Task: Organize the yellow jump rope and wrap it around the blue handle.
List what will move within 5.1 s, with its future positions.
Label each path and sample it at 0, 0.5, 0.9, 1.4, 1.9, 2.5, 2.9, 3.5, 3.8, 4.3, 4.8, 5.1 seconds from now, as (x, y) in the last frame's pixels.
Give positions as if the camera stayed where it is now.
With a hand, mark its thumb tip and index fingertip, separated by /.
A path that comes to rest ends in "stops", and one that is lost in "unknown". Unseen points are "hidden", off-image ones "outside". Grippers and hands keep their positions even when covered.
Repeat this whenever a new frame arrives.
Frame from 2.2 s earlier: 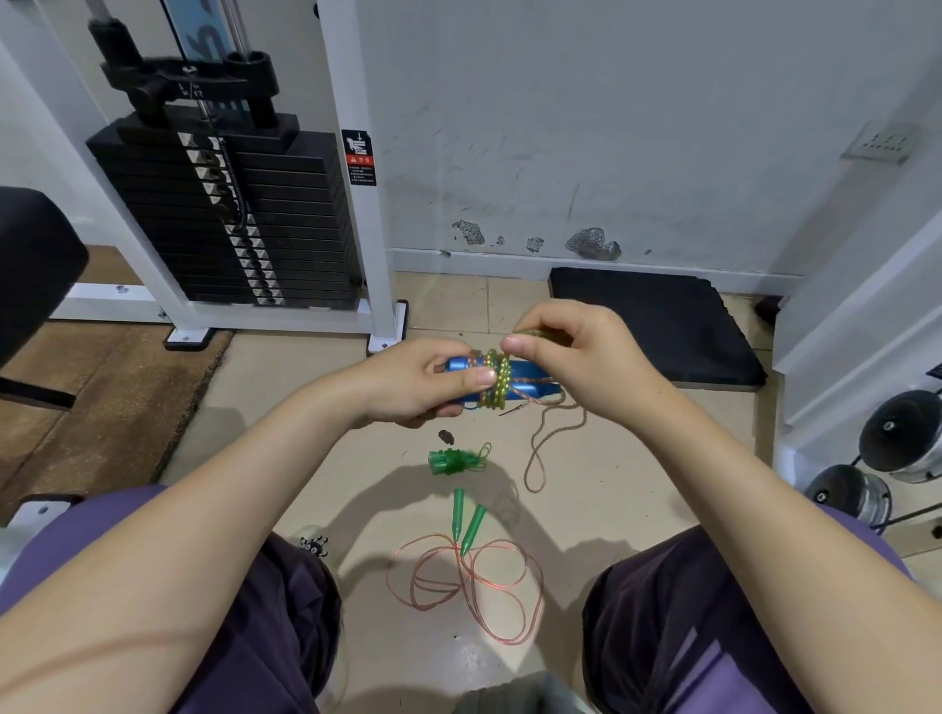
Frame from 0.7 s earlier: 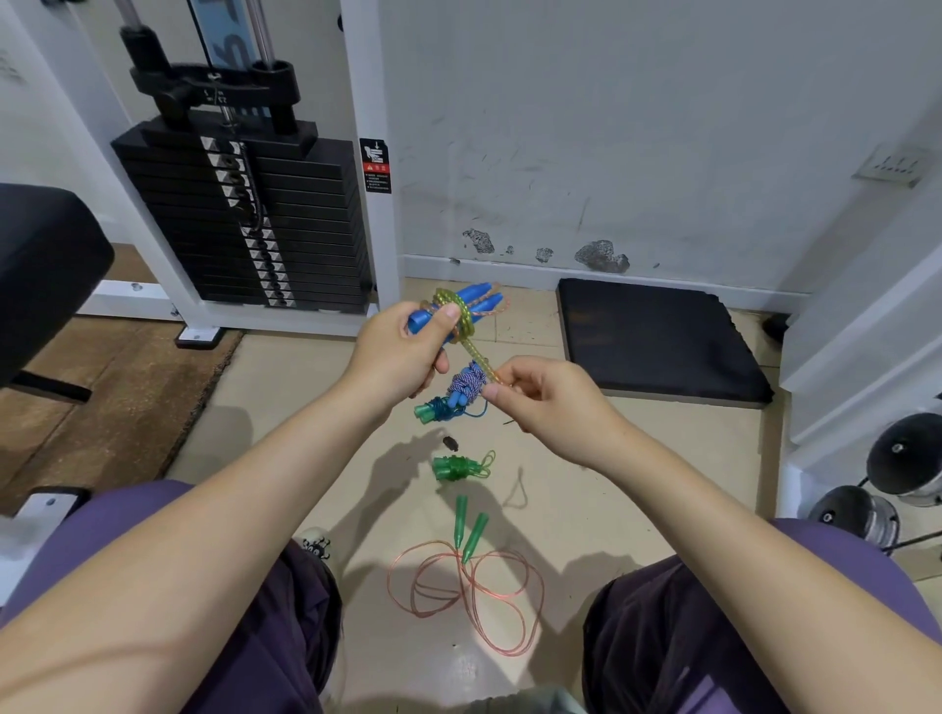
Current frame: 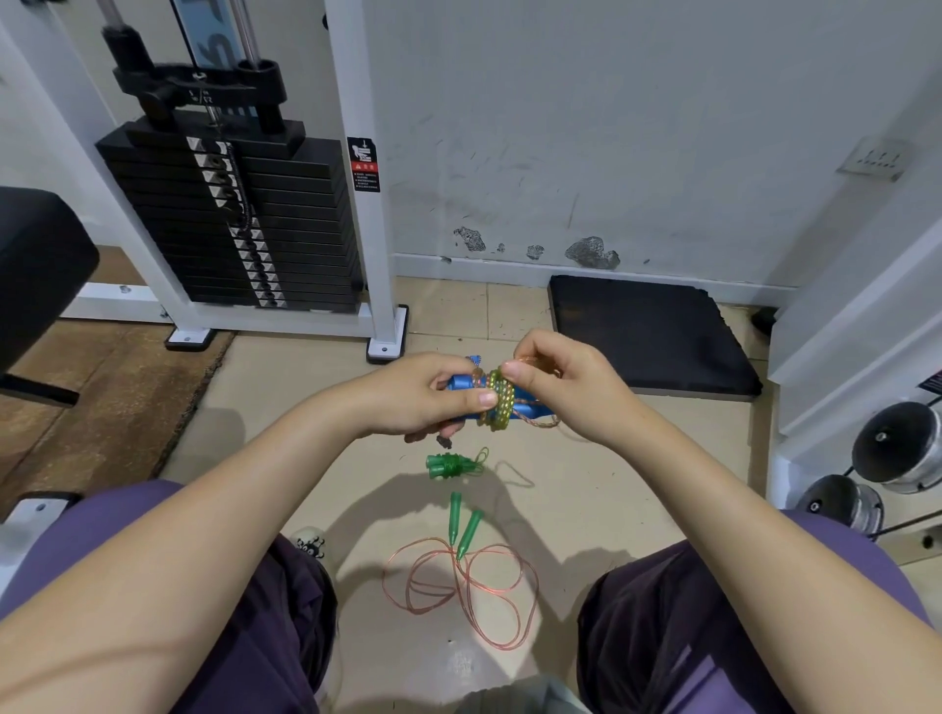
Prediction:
yellow jump rope with blue handles: (499, 397) (486, 414) (488, 404) (465, 331) (464, 375) (483, 397) (482, 390) (445, 321) (431, 311) (454, 373) (429, 329) (404, 313)
left hand: (499, 392)/(475, 409) (511, 405)/(495, 410) (505, 419)/(511, 405) (478, 331)/(477, 312) (482, 384)/(484, 363) (516, 431)/(496, 396) (499, 430)/(492, 387) (478, 337)/(467, 310) (463, 319)/(444, 296) (486, 409)/(468, 368) (468, 345)/(432, 324) (444, 319)/(404, 303)
right hand: (503, 367)/(520, 382) (487, 371)/(501, 385) (489, 378)/(514, 376) (499, 360)/(500, 355) (502, 365)/(500, 370) (496, 388)/(530, 367) (498, 368)/(521, 358) (497, 358)/(485, 353) (481, 363)/(473, 387) (498, 380)/(502, 394) (519, 353)/(528, 342) (538, 350)/(537, 337)

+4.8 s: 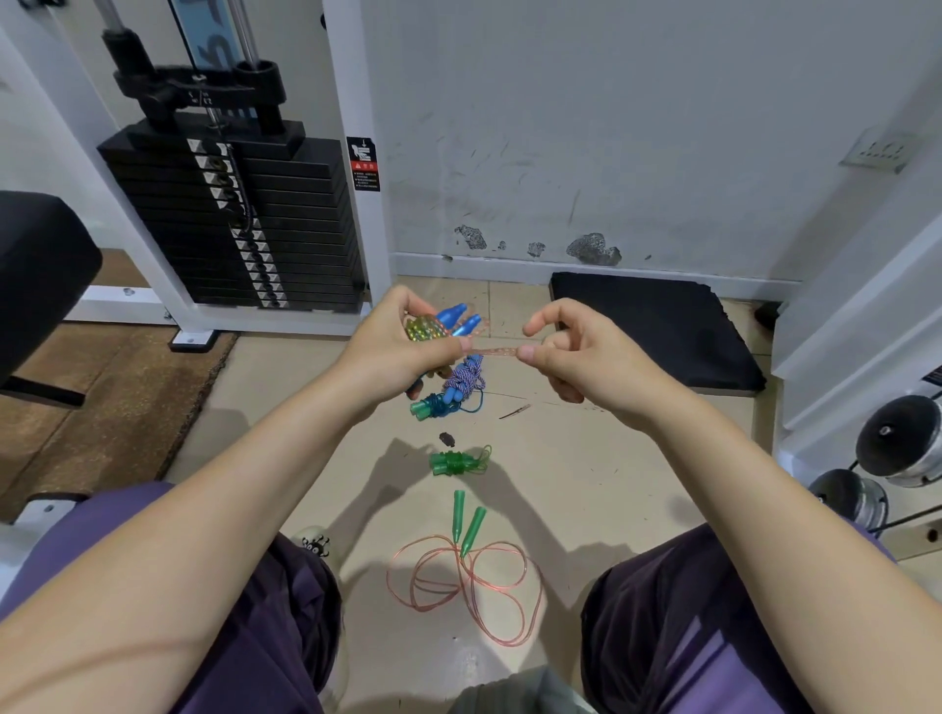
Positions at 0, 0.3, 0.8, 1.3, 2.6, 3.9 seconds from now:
yellow jump rope with blue handles: (430, 327) (405, 311) (399, 308) (401, 306) (427, 326) (443, 336)
left hand: (468, 343)/(433, 322) (444, 317)/(405, 302) (439, 309)/(399, 299) (436, 307)/(399, 296) (466, 332)/(429, 317) (485, 343)/(446, 326)
right hand: (520, 350)/(528, 339) (538, 346)/(538, 334) (547, 341)/(547, 341) (553, 326)/(551, 317) (569, 279)/(534, 287) (552, 300)/(559, 294)

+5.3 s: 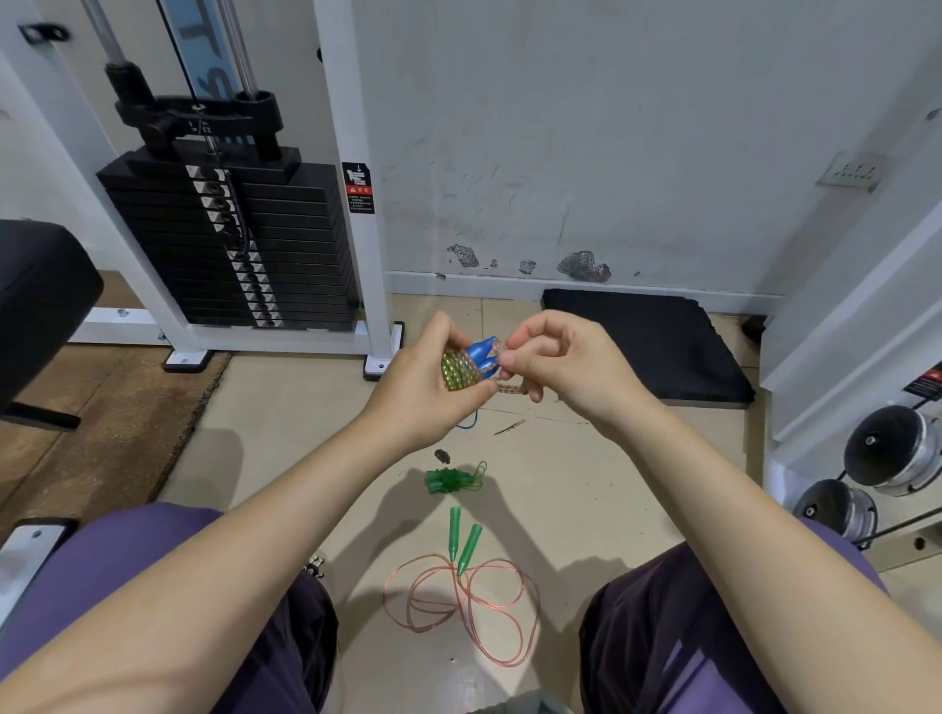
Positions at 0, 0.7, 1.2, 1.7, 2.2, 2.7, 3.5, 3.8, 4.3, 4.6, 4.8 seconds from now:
left hand: (495, 382)/(459, 354) (497, 389)/(469, 361) (498, 392)/(474, 363) (500, 389)/(473, 365) (499, 386)/(470, 363) (500, 397)/(476, 371) (500, 394)/(472, 369) (504, 392)/(475, 366) (503, 380)/(470, 355) (499, 365)/(468, 350) (488, 358)/(461, 344)
right hand: (502, 360)/(516, 351) (500, 371)/(519, 361) (500, 378)/(513, 370) (503, 380)/(503, 370) (500, 375)/(505, 360) (499, 376)/(517, 364) (501, 364)/(524, 372) (510, 368)/(524, 361) (497, 365)/(509, 350) (500, 352)/(490, 366) (509, 347)/(506, 357)

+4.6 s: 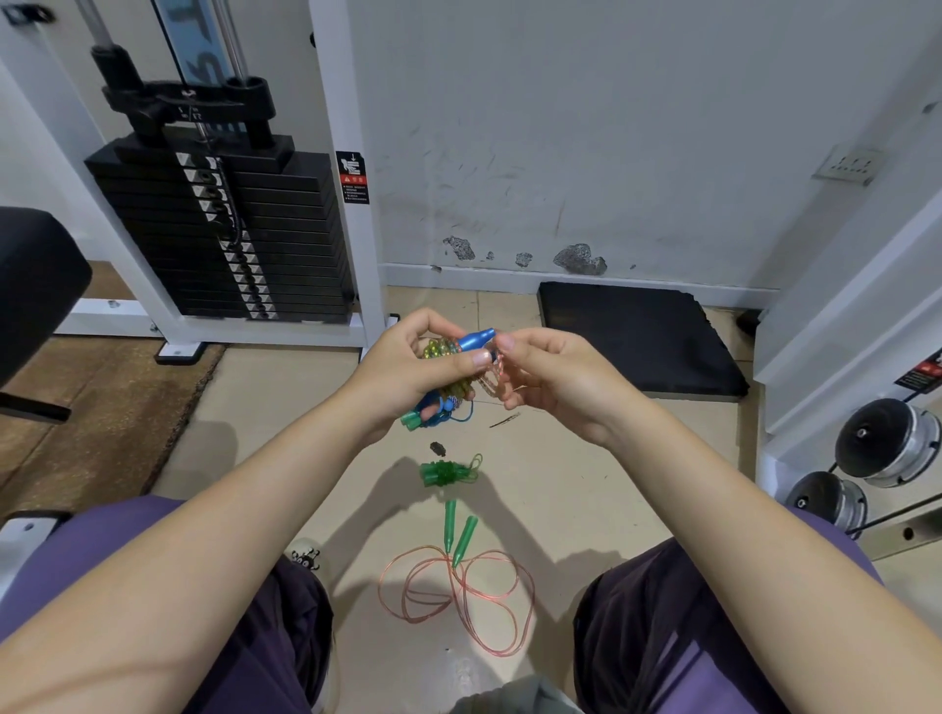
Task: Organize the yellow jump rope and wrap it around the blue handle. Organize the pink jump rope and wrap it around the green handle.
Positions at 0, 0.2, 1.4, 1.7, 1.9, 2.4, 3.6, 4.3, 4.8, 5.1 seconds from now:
yellow jump rope with blue handles: (446, 358) (442, 351) (425, 449) (427, 429) (452, 446) stops
pink jump rope with green handles: (455, 568) (455, 568) (455, 568) (455, 568) (455, 568) (459, 543) (522, 335) (545, 378) (507, 371) (487, 363)
left hand: (495, 356)/(464, 341) (483, 348)/(456, 335) (433, 434)/(426, 434) (433, 422)/(417, 407) (428, 472)/(425, 469) (463, 529)/(455, 526) (465, 322)/(458, 350) (516, 352)/(506, 359) (534, 395)/(519, 399) (506, 380)/(500, 383)
right hand: (496, 343)/(485, 357) (505, 338)/(502, 348) (498, 420)/(501, 426) (485, 403)/(491, 400) (476, 458)/(482, 460) (461, 520)/(471, 519) (526, 312)/(533, 320) (531, 316)/(527, 335) (522, 323)/(513, 333) (517, 332)/(520, 339)

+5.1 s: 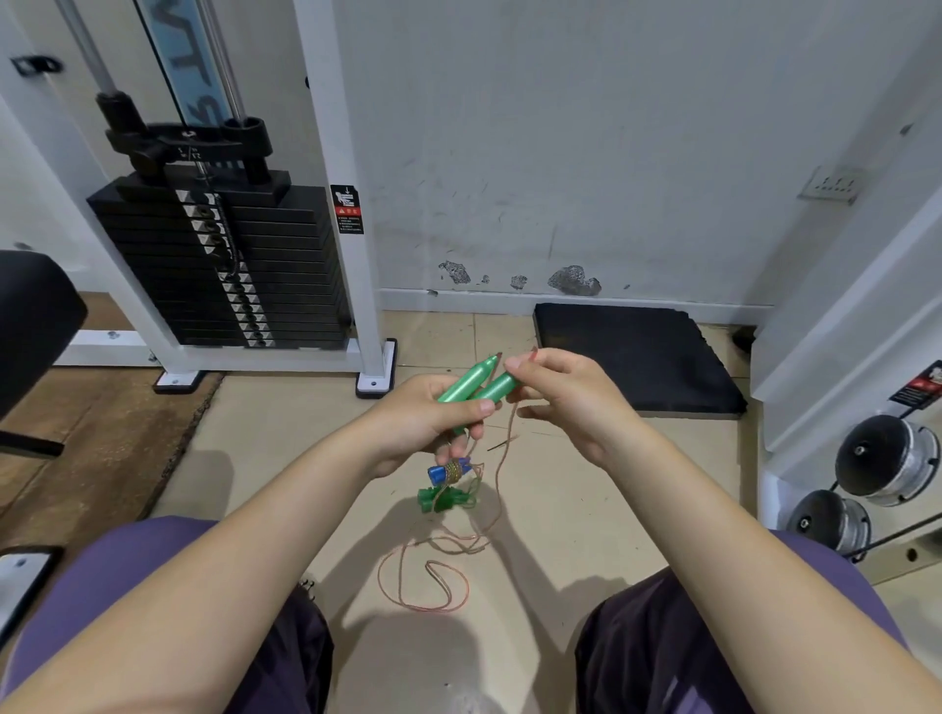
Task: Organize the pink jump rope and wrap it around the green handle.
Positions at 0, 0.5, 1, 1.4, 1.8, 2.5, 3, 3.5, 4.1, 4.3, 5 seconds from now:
pink jump rope with green handles: (475, 392) (483, 431) (482, 386) (445, 351) (477, 419) (485, 413) (433, 338) (368, 312) (417, 328) (428, 334) (461, 408)
left hand: (495, 409)/(489, 411) (507, 451)/(486, 462) (498, 399)/(475, 421) (461, 366)/(448, 386) (501, 440)/(475, 450) (499, 424)/(478, 443) (444, 351)/(433, 372) (379, 315)/(383, 341) (426, 337)/(424, 362) (437, 343)/(430, 367) (475, 428)/(451, 436)
right hand: (505, 360)/(508, 367) (470, 387)/(488, 421) (515, 331)/(516, 385) (553, 332)/(543, 347) (479, 373)/(508, 414) (492, 359)/(522, 405) (501, 387)/(506, 384) (529, 348)/(533, 362) (520, 369)/(515, 389) (512, 354)/(507, 368) (476, 409)/(498, 434)

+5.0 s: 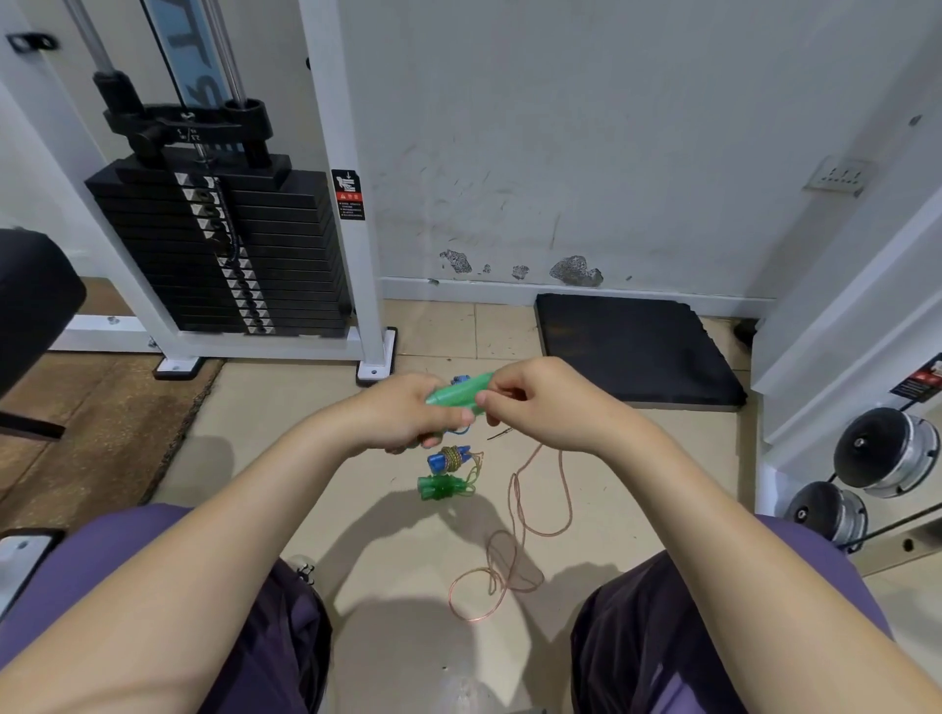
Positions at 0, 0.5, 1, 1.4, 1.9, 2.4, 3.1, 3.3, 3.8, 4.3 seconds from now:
pink jump rope with green handles: (462, 393) (489, 434) (485, 402) (484, 395) (484, 386) (475, 334) (460, 354) (472, 381) (486, 412) (476, 426)
left hand: (476, 414)/(452, 421) (491, 453)/(473, 459) (482, 390)/(481, 410) (481, 398)/(486, 405) (485, 373)/(486, 392) (457, 339)/(463, 352) (447, 347)/(440, 346) (469, 378)/(464, 369) (489, 402)/(476, 410) (490, 424)/(457, 449)
right hand: (477, 394)/(499, 420) (481, 407)/(503, 385) (491, 372)/(488, 371) (483, 395)/(475, 379) (483, 399)/(481, 369) (469, 391)/(460, 343) (462, 396)/(477, 406) (482, 373)/(506, 381) (477, 365)/(499, 386) (458, 386)/(492, 397)

